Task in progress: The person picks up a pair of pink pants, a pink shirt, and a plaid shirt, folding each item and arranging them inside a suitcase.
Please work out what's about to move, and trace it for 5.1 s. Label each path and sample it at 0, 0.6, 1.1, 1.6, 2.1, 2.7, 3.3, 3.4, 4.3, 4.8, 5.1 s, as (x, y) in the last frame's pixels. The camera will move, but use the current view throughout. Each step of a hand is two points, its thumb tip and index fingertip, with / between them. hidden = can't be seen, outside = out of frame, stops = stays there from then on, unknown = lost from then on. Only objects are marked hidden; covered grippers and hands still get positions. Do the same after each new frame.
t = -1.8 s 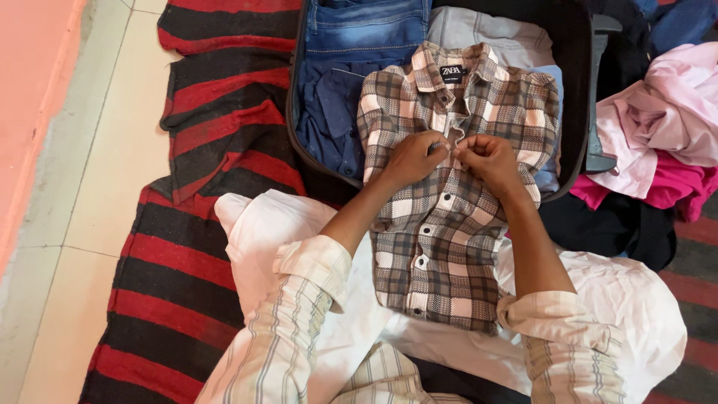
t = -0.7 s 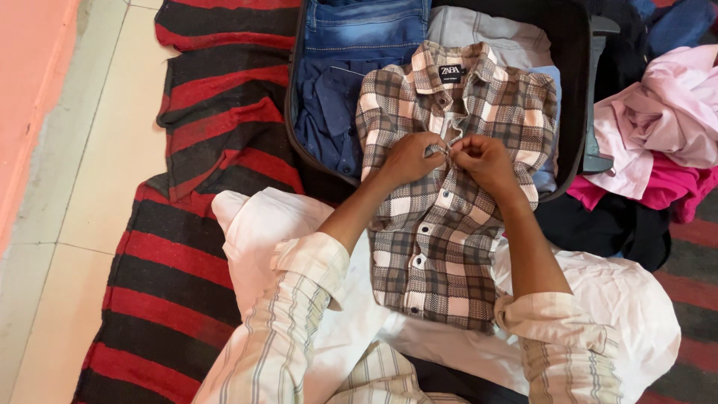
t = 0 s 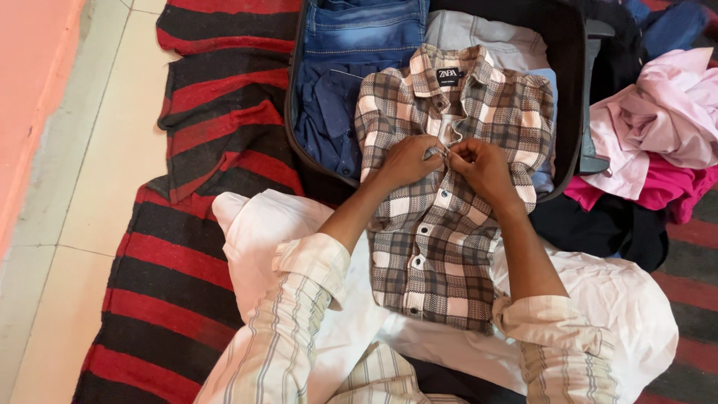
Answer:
left hand: (441, 159)/(440, 154) (443, 157)/(441, 153) (436, 143)/(436, 137) (441, 148)/(436, 138) (445, 179)/(448, 172) (450, 178)/(446, 173) (452, 182)/(445, 176) stops
right hand: (451, 158)/(452, 154) (455, 155)/(455, 155) (472, 143)/(467, 151) (475, 139)/(471, 143) (485, 130)/(483, 135) (444, 189)/(460, 175) (464, 175)/(463, 175) stops

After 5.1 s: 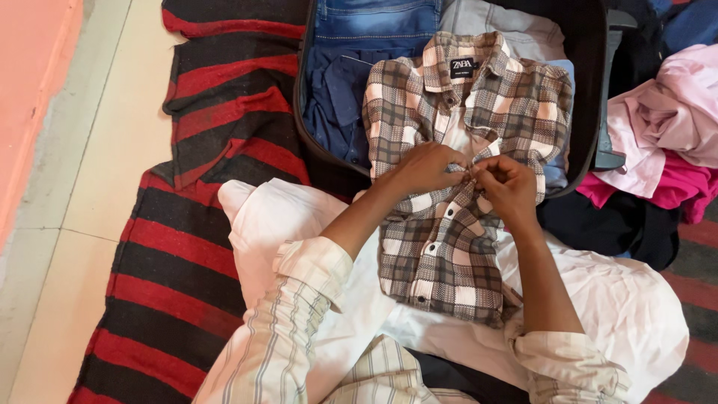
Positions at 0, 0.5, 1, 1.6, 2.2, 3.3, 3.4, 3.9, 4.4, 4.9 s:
brown and white plaid shirt: (459, 187) (460, 184) (460, 184) (459, 178) (467, 174) (458, 171) stops
left hand: (464, 179)/(462, 173) (465, 170)/(464, 162) (467, 172)/(464, 164) (455, 155)/(454, 149) (453, 193)/(452, 185) (443, 224)/(442, 215) (441, 224)/(439, 217) (441, 223)/(440, 217) (441, 228)/(437, 221) (441, 224)/(440, 214)
right hand: (478, 169)/(476, 168) (478, 169)/(476, 171) (481, 168)/(478, 170) (493, 161)/(500, 157) (452, 216)/(455, 208) (456, 224)/(454, 222) (456, 224)/(453, 222) (457, 223)/(453, 224) (453, 226)/(452, 223) (452, 227)/(454, 221)

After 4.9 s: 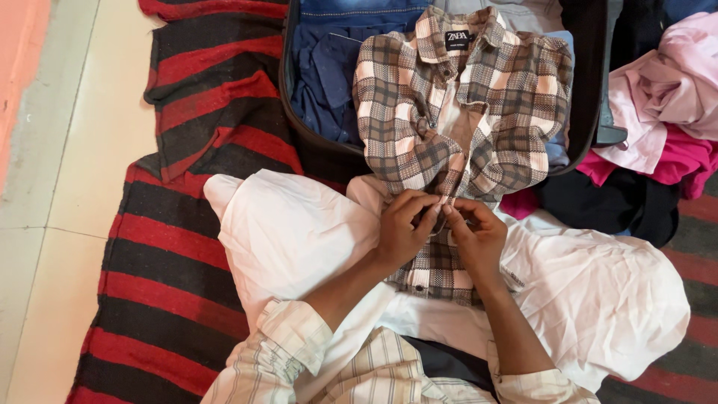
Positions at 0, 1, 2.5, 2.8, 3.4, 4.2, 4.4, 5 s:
left hand: (438, 207)/(436, 197) (433, 203)/(432, 202) (429, 204)/(429, 206) (415, 191)/(413, 191) (433, 227)/(429, 225) (427, 219)/(423, 220) (426, 217)/(424, 218) (427, 211)/(426, 212)
right hand: (449, 210)/(451, 203) (445, 210)/(443, 205) (452, 207)/(450, 205) (478, 201)/(478, 199) (468, 204)/(465, 203) (439, 229)/(439, 223) (440, 228)/(443, 223) (440, 223)/(443, 220)

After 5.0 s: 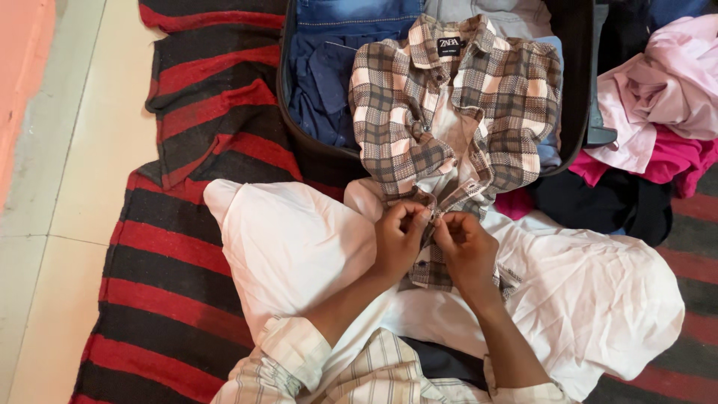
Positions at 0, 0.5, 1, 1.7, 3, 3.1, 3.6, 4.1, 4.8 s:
left hand: (427, 212)/(426, 213) (434, 219)/(428, 217) (429, 220)/(426, 219) (434, 220)/(428, 218) (430, 225)/(431, 223) (430, 226)/(431, 225) (416, 210)/(414, 211) (422, 227)/(401, 220) (409, 224)/(416, 208)
right hand: (441, 223)/(444, 220) (440, 225)/(443, 219) (439, 225)/(439, 223) (443, 226)/(445, 224) (445, 221)/(444, 220) (444, 222)/(445, 221) (469, 214)/(467, 215) (499, 207)/(493, 208) (481, 277)/(485, 258)

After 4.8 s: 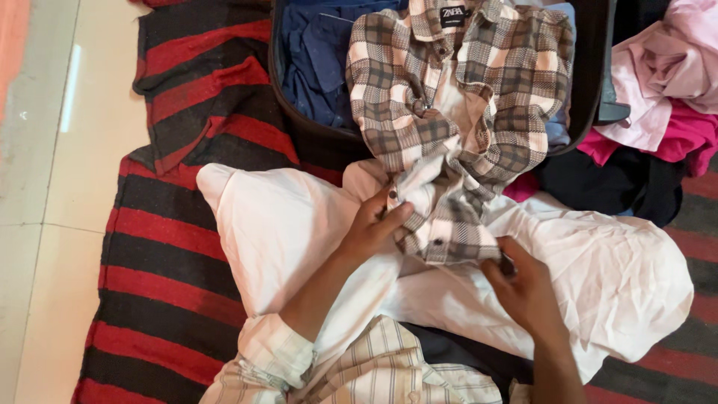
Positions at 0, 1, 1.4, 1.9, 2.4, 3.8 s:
brown and white plaid shirt: (454, 135) (455, 164) stops
left hand: (411, 210)/(419, 193) (402, 265)/(387, 253) (416, 237)/(411, 234) (430, 241)/(420, 227) (428, 236)/(420, 224) (423, 304)/(425, 289)
right hand: (486, 263)/(489, 243) (463, 256)/(466, 250) (411, 267)/(421, 251) (442, 236)/(440, 229) (442, 231)/(440, 225) (438, 277)/(442, 267)

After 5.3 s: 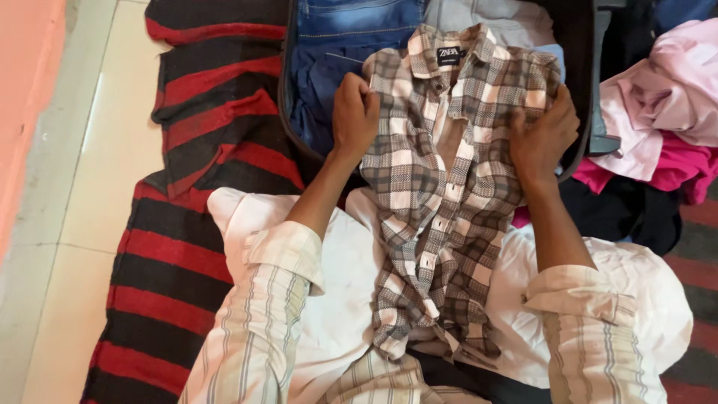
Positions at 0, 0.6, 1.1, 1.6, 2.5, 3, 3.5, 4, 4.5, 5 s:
brown and white plaid shirt: (449, 183) (446, 175) (441, 176) (448, 181) (453, 154) (452, 144) (451, 130) (438, 107) (444, 107) (443, 111)
left hand: (373, 93)/(364, 92) (447, 226)/(433, 220) (451, 290)/(441, 285) (442, 359)/(446, 332) outside unknown
right hand: (518, 114)/(564, 87) (536, 105)/(560, 77) (521, 67)/(539, 56) (529, 48)/(547, 41) (535, 10)/outside unknown

